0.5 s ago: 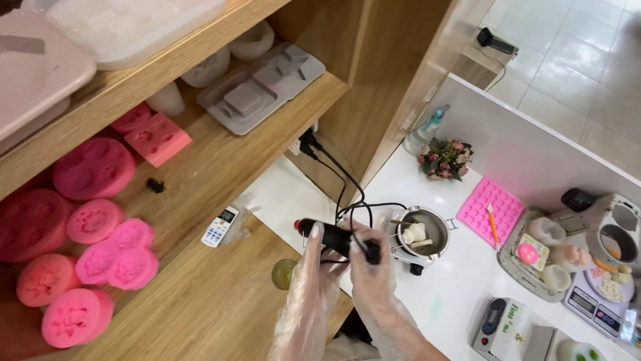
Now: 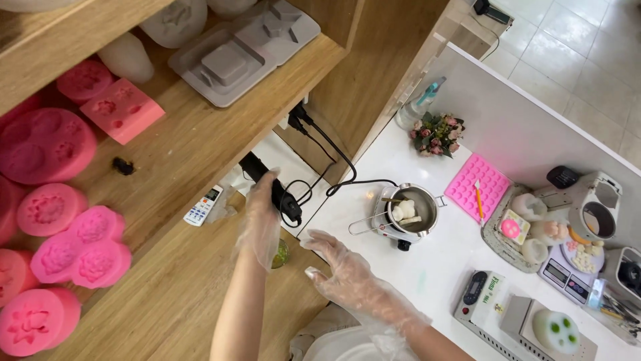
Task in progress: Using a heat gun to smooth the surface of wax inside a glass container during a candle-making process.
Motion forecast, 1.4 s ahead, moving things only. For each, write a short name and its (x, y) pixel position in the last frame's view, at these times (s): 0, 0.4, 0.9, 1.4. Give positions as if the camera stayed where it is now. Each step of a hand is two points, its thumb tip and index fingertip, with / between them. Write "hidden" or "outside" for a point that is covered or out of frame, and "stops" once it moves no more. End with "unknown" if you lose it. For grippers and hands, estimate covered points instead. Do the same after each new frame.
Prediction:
black heat gun with red nozzle: (268, 187) (265, 172) (269, 177) (269, 181)
left hand: (278, 171)/(276, 175) (270, 164)/(261, 171) (275, 173)/(255, 183) (277, 182)/(259, 177)
right hand: (313, 276)/(309, 246) (375, 246)/(374, 239) (368, 216)/(359, 214) (380, 239)/(372, 249)

